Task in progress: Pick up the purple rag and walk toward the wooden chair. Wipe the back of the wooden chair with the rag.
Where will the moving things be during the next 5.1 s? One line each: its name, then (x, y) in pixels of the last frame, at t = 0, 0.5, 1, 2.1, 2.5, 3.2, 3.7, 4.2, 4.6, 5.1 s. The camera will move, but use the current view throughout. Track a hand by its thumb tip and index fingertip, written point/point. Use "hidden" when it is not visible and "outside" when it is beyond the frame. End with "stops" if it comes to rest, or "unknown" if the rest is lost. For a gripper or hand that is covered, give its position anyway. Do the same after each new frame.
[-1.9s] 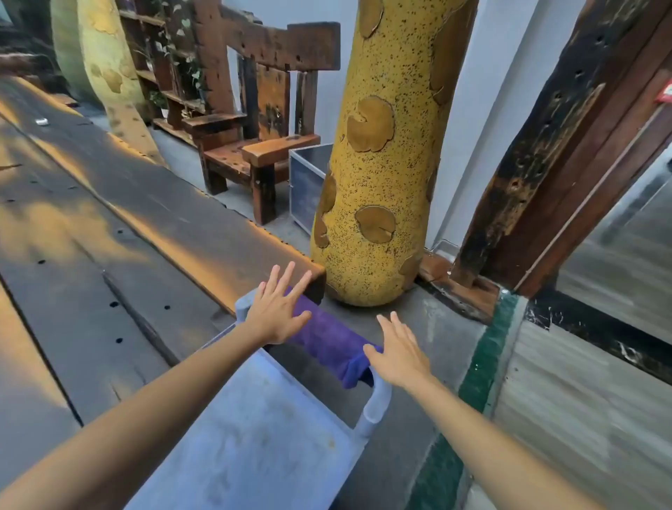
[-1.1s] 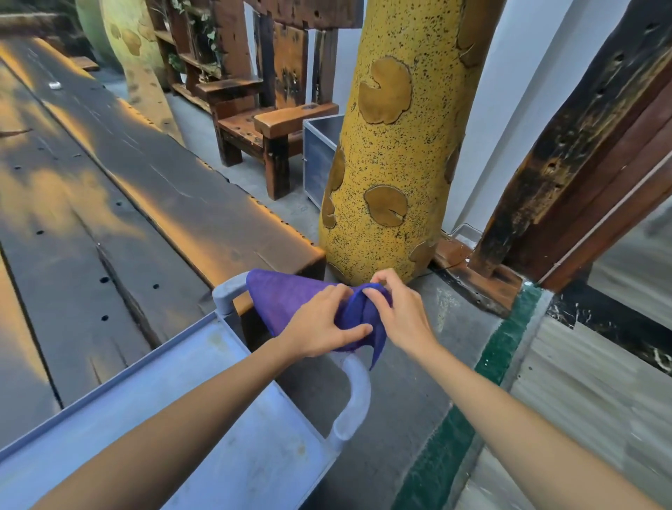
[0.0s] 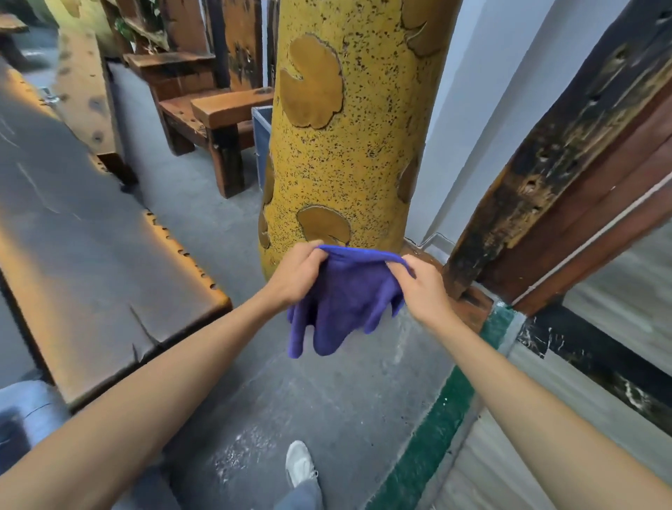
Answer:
purple rag: (346, 294) (296, 207) (221, 142) (153, 78) (148, 61) (138, 21) outside outside outside outside
left hand: (326, 248)/(316, 264) (261, 178)/(261, 179) (184, 125)/(189, 131) (129, 74)/(130, 76) (118, 53)/(123, 56) (117, 15)/(121, 20) outside outside outside outside
right hand: (389, 261)/(391, 278) (315, 170)/(329, 187) (227, 122)/(242, 131) (182, 68)/(179, 70) (172, 47)/(168, 48) (170, 22)/(165, 23) outside outside outside outside

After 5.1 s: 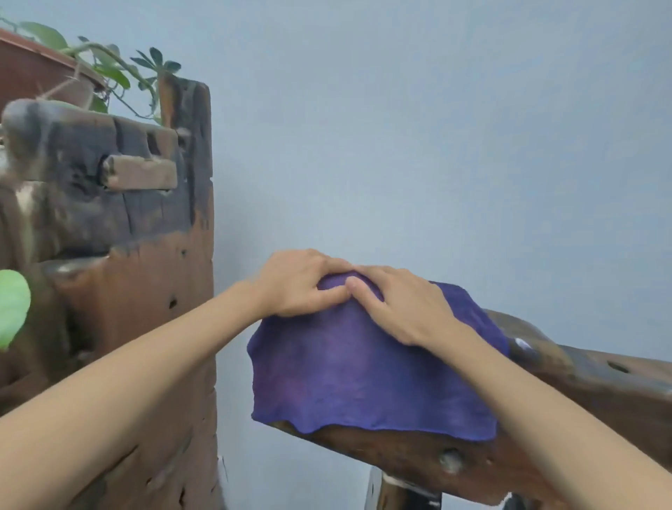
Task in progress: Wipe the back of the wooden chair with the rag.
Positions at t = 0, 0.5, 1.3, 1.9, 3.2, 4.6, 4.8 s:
purple rag: (370, 358) (447, 380) (653, 442) outside outside outside outside
left hand: (352, 289)/(360, 274) (445, 374)/(438, 277) (657, 448)/(611, 349) outside outside outside outside
right hand: (351, 280)/(350, 270) (435, 345)/(444, 276) (671, 423)/(620, 343) outside outside outside outside

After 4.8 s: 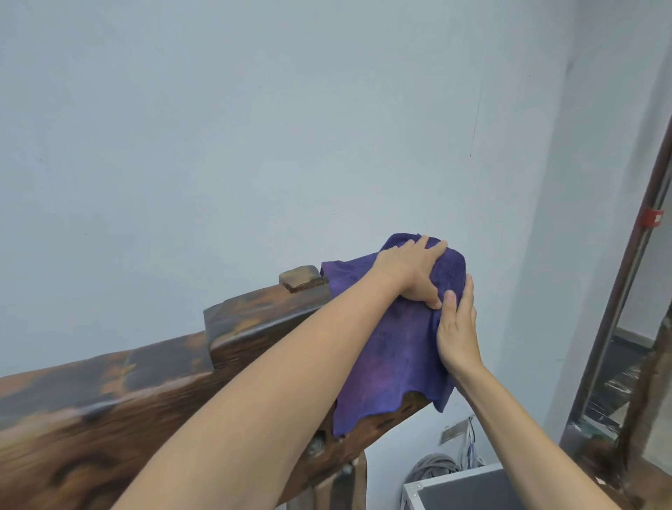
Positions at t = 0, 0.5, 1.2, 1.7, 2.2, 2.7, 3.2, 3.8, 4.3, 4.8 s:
purple rag: (397, 336) (337, 388) outside hidden hidden outside outside hidden hidden hidden
left hand: (439, 302)/(446, 237) (326, 378)/(360, 285) outside unknown
right hand: (452, 292)/(467, 276) (371, 395)/(390, 346) (123, 463)/(134, 440) outside outside outside outside unknown

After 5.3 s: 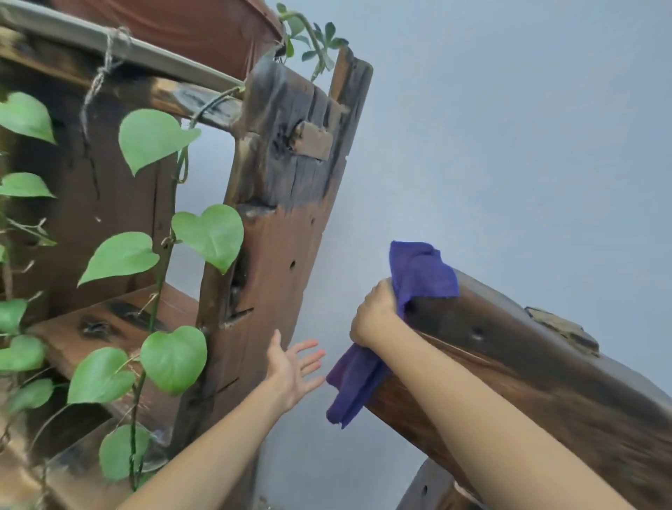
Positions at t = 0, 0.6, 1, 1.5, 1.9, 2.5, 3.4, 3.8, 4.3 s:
purple rag: (397, 315) (416, 395) (458, 396) (514, 398) (564, 400) (627, 441) outside outside outside
left hand: (278, 330)/(319, 345) (359, 293)/(371, 301) (478, 274)/(447, 279) (481, 280)/(449, 274) (481, 279)/(450, 274) (485, 279)/(453, 270) (589, 345)/(506, 314) (618, 351)/(514, 330) (619, 351)/(512, 325)
right hand: (367, 321)/(375, 315) (405, 393)/(391, 347) unknown

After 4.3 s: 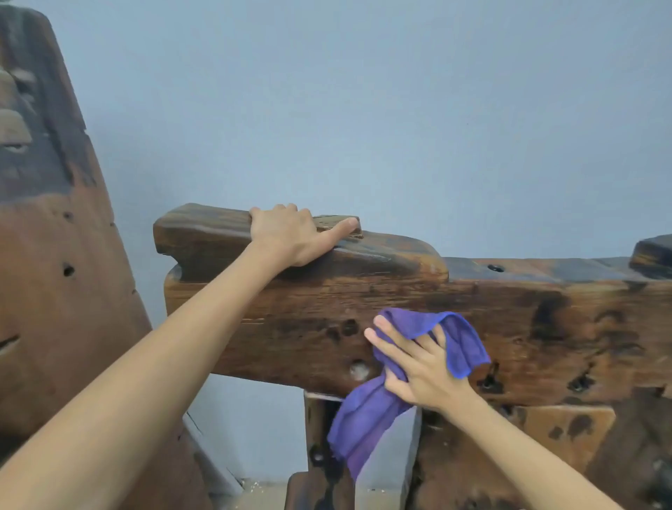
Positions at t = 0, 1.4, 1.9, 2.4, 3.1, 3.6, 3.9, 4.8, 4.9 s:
purple rag: (404, 373) (595, 320) (604, 351) (600, 371) (601, 357) (637, 372) outside outside outside
left hand: (357, 225)/(300, 238) (491, 254)/(452, 271) (458, 252)/(438, 260) (468, 252)/(448, 262) (485, 247)/(450, 266) (497, 258)/(452, 262) (636, 245)/(565, 259) outside/(599, 244) (665, 205)/(603, 248)
right hand: (399, 362)/(382, 320) (604, 267)/(623, 283) (584, 313)/(588, 274) (588, 309)/(659, 298) (639, 324)/outside (594, 359)/(575, 325) outside outside outside

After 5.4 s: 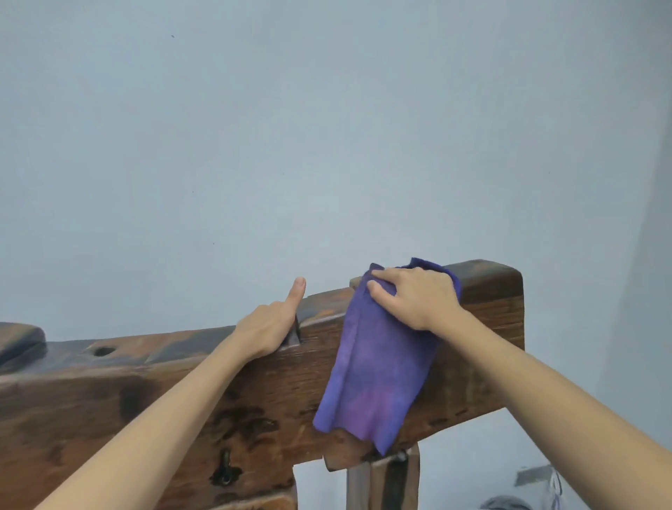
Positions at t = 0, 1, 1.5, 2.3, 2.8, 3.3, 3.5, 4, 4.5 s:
purple rag: (385, 352) (439, 337) (504, 392) (522, 327) (392, 352) (473, 382) (402, 405) (434, 354) (417, 380)
left hand: (301, 275)/(287, 330) (313, 293)/(309, 321) (359, 289)/(358, 293) (363, 287)/(351, 298) (294, 255)/(332, 295) (307, 264)/(334, 294) stops
right hand: (374, 283)/(374, 275) (445, 264)/(436, 273) (573, 353)/(579, 376) (504, 270)/(515, 285) (343, 311)/(332, 299) (466, 341)/(482, 318) (403, 363)/(425, 343) (424, 305)/(414, 271) (424, 354)/(431, 342)

